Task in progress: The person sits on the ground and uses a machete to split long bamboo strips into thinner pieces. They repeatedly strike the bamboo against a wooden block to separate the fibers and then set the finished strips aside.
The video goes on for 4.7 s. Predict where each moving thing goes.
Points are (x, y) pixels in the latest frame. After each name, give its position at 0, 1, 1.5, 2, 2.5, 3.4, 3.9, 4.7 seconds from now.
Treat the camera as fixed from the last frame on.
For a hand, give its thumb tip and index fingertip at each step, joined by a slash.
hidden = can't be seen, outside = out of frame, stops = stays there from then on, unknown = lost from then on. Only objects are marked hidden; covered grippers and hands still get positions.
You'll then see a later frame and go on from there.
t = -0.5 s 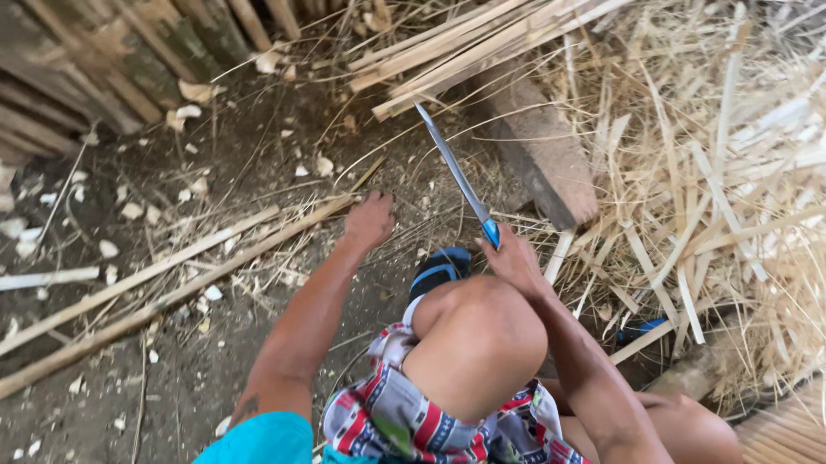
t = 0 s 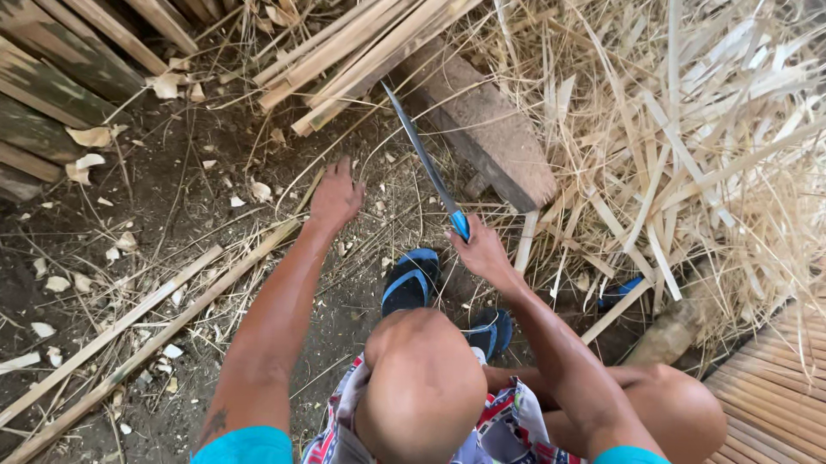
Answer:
machete with blue handle: (430, 168) (427, 141) (442, 147) (451, 153) (461, 143) (535, 203) (574, 223) (568, 232)
long pale bamboo strip: (385, 62) (385, 62) (385, 62) (385, 62) (380, 59) (554, 218) (625, 321) (553, 226)
left hand: (363, 185)/(344, 157) (319, 119)/(304, 128) (319, 121)/(327, 124) (338, 118)/(349, 128) (315, 119)/(307, 123) (414, 205)/(405, 189) (444, 245)/(421, 242) (408, 298)/(393, 293)
right hand: (449, 234)/(465, 230) (438, 220)/(456, 222) (447, 225)/(463, 229) (454, 226)/(465, 233) (467, 201)/(473, 215) (519, 243)/(517, 253) (547, 263)/(544, 272) (546, 274)/(547, 284)

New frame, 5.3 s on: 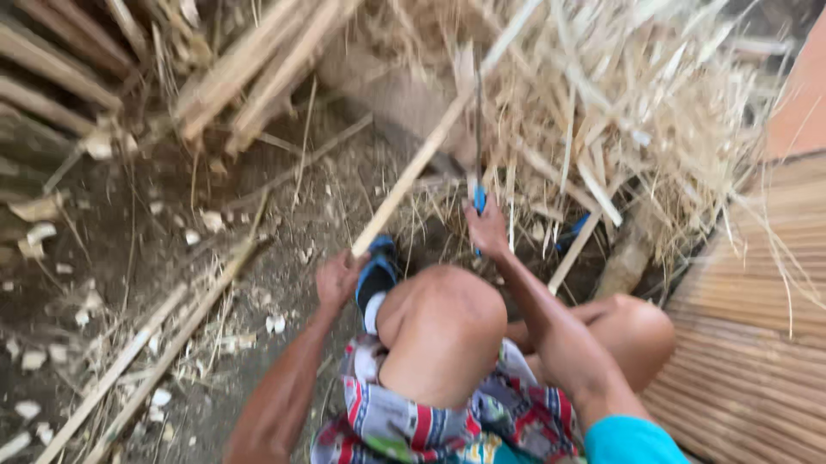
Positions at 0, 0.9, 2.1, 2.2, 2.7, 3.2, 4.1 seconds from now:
machete with blue handle: (479, 148) (477, 135) (367, 154) (365, 162) (423, 120) (379, 147) (366, 160)
long pale bamboo strip: (441, 129) (421, 116) (420, 121) (419, 126) (421, 132) (394, 164) (376, 177)
left hand: (367, 248)/(352, 249) (357, 241)/(340, 244) (373, 226)/(351, 224) (372, 233)/(348, 225) (364, 256)/(343, 253) (368, 244)/(346, 237) (344, 263)/(329, 262)
right hand: (470, 193)/(477, 201) (468, 190)/(482, 188) (419, 193)/(434, 186) (423, 200)/(437, 198) (450, 163)/(469, 168) (426, 188)/(444, 185) (419, 192)/(430, 180)

